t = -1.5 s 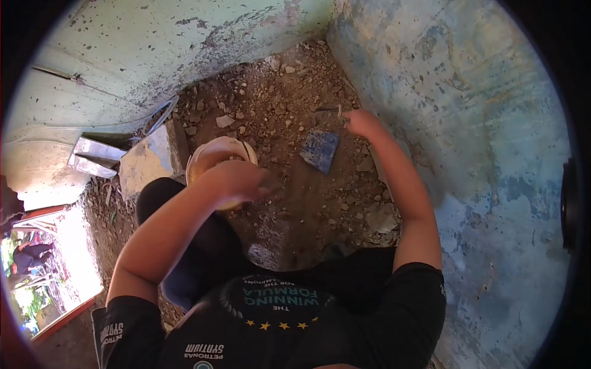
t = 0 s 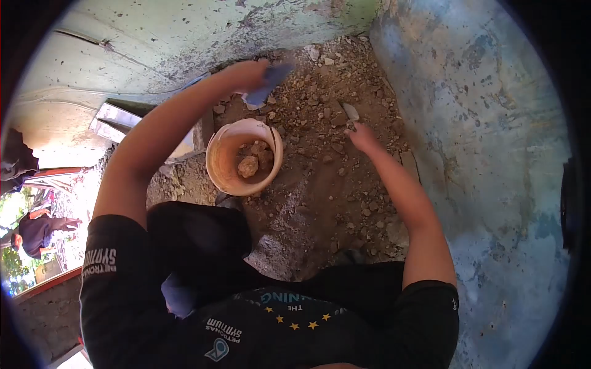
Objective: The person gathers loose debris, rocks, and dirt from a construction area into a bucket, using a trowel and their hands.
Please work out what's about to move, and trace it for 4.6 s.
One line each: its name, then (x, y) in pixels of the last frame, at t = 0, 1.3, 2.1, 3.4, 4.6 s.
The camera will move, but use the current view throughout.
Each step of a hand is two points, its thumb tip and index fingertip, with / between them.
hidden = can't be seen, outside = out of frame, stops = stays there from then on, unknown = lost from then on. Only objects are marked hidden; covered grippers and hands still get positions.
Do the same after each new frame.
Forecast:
metal hand trowel: (351, 114) (319, 118) (278, 133) (368, 115) (323, 134)
flat blue plastic scraper: (267, 83) (290, 99) (250, 92) (262, 96) (267, 97)
left hand: (269, 85)/(265, 70) (288, 96)/(288, 84) (240, 91)/(241, 85) (261, 96)/(264, 87) (271, 93)/(274, 84)
right hand: (346, 131)/(355, 124) (323, 120)/(320, 126) (290, 146)/(289, 141) (357, 131)/(370, 128) (340, 154)/(333, 138)

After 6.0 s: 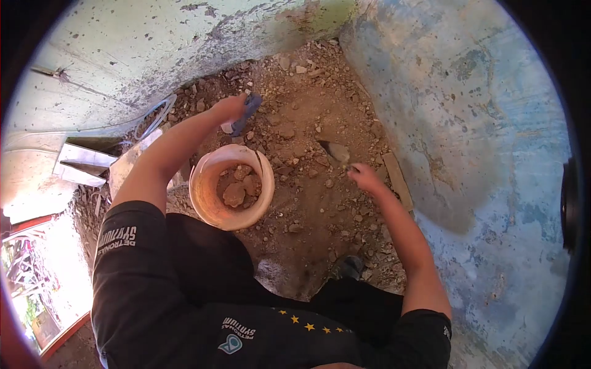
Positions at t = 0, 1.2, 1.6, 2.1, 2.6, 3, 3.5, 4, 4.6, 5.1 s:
metal hand trowel: (340, 154) (297, 139) (317, 141) (325, 170) (274, 156) (264, 140) (265, 131) (280, 126) (348, 131) (317, 131)
flat blue plastic scraper: (246, 113) (258, 109) (249, 110) (237, 119) (243, 120) (245, 116) (231, 111) (213, 119) (206, 110) (220, 117)
left hand: (243, 109)/(243, 99) (254, 107)/(252, 93) (245, 109)/(245, 93) (234, 120)/(234, 107) (245, 117)/(244, 107) (244, 117)/(245, 108) (238, 97)/(238, 82) (215, 106)/(218, 96) (204, 103)/(204, 92) (218, 113)/(216, 102)
right hand: (349, 170)/(355, 161) (307, 144)/(302, 144) (321, 151)/(323, 148) (341, 168)/(345, 171) (284, 158)/(285, 163) (271, 145)/(271, 149) (283, 142)/(281, 144) (298, 150)/(299, 132) (345, 144)/(343, 146) (317, 144)/(318, 142)

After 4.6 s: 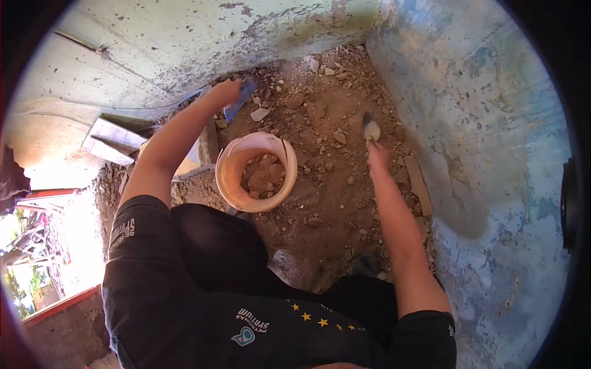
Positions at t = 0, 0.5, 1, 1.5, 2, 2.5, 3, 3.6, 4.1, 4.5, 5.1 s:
metal hand trowel: (371, 130) (342, 128) (311, 123) (306, 122) (292, 140) (326, 122) (322, 156) (380, 130) (321, 158) (319, 153) (368, 130)
flat blue plastic scraper: (239, 99) (251, 109) (261, 106) (274, 99) (251, 106) (241, 102) (238, 115) (232, 115) (236, 117) (237, 118) (245, 116)
left hand: (238, 92)/(238, 83) (250, 104)/(249, 94) (260, 100)/(254, 93) (272, 92)/(269, 86) (249, 90)/(253, 88) (236, 93)/(236, 90) (238, 110)/(235, 101) (231, 108)/(231, 99) (234, 109)/(235, 101) (233, 113)/(234, 103) (245, 112)/(244, 102)
right hand: (367, 142)/(366, 144) (341, 139)/(343, 138) (312, 129)/(313, 130) (317, 131)/(313, 131) (307, 151)/(308, 138) (336, 147)/(338, 133) (333, 177)/(330, 164) (377, 145)/(388, 140) (331, 171)/(330, 159) (330, 169)/(329, 156) (364, 145)/(373, 142)

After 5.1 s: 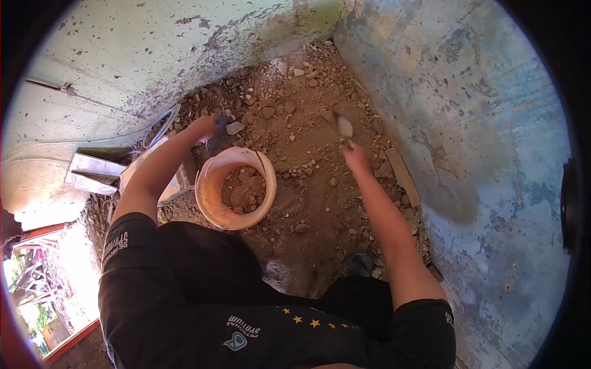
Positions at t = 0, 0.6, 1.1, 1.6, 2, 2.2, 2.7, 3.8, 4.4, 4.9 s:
metal hand trowel: (344, 128) (300, 161) (304, 160) (308, 157) (306, 159) (306, 159) (306, 158) (306, 164) (312, 159) (327, 135)
flat blue plastic scraper: (217, 132) (224, 129) (222, 127) (233, 131) (232, 131) (235, 131) (231, 132) (236, 132) stops
left hand: (217, 128)/(214, 117) (222, 125)/(223, 112) (219, 121)/(215, 109) (231, 130)/(229, 120) (228, 129)/(226, 119) (230, 129)/(226, 123) (228, 130)/(227, 122) (231, 130)/(230, 119) (231, 130)/(230, 122) (236, 132)/(234, 121)
right hand: (341, 145)/(351, 140) (308, 174)/(311, 162) (312, 174)/(313, 161) (313, 175)/(315, 162) (314, 176)/(316, 163) (314, 175)/(316, 163) (314, 175)/(315, 162) (315, 174)/(317, 162) (322, 173)/(324, 160) (335, 155)/(339, 144)

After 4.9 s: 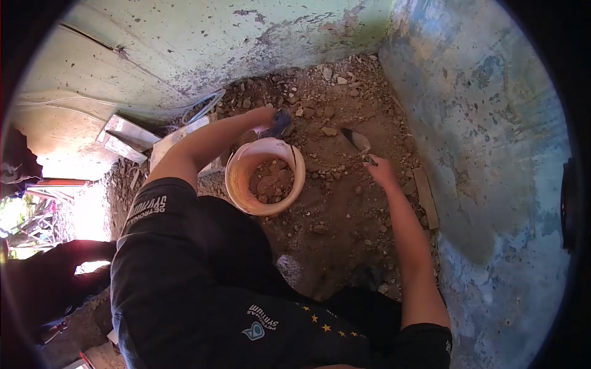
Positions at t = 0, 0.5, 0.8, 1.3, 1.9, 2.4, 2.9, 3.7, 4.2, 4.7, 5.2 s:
metal hand trowel: (360, 143) (350, 145) (352, 146) (359, 131) (353, 121) (322, 122) (313, 123) (328, 136) (334, 136) (302, 131) (331, 136)
flat blue plastic scraper: (277, 124) (265, 124) (267, 124) (268, 122) (258, 122) (264, 124) (271, 125) (268, 126) (271, 125) (269, 115) (247, 121)
left hand: (275, 124)/(275, 114) (261, 120)/(260, 112) (266, 120)/(267, 109) (264, 116)/(267, 108) (254, 117)/(252, 110) (260, 121)/(261, 115) (265, 122)/(268, 115) (264, 122)/(265, 115) (264, 125)/(269, 114) (267, 111)/(267, 100) (246, 116)/(247, 108)
right hand: (364, 163)/(370, 154) (356, 165)/(362, 157) (359, 165)/(363, 156) (363, 151)/(371, 144) (356, 136)/(361, 132) (325, 133)/(326, 135) (315, 131)/(315, 133) (339, 144)/(341, 142) (344, 146)/(343, 145) (322, 145)/(323, 132) (338, 150)/(341, 145)

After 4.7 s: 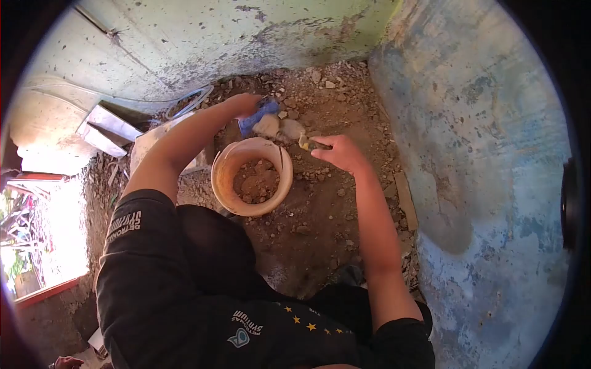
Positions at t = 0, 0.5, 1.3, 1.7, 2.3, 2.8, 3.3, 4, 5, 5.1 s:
metal hand trowel: (295, 133) (320, 139) (344, 131) (323, 121) (301, 105) (276, 107) (285, 111) (308, 144) (304, 135) (299, 137)
flat blue plastic scraper: (259, 114) (236, 119) (245, 101) (243, 102) (241, 102) (241, 101) (243, 102) (249, 120) stops
left hand: (257, 110)/(258, 100) (235, 114)/(237, 106) (242, 99)/(242, 93) (238, 100)/(237, 93) (234, 99)/(233, 93) (236, 97)/(236, 91) (240, 97)/(242, 87) (249, 115)/(251, 104) (250, 112)/(248, 106) (251, 114)/(249, 108)
right hand: (315, 148)/(315, 135) (327, 153)/(328, 148) (343, 144)/(348, 142) (324, 135)/(327, 134) (305, 111)/(308, 110) (289, 110)/(290, 115) (297, 117)/(297, 117) (322, 150)/(322, 150) (316, 142)/(317, 141) (311, 142)/(312, 143)

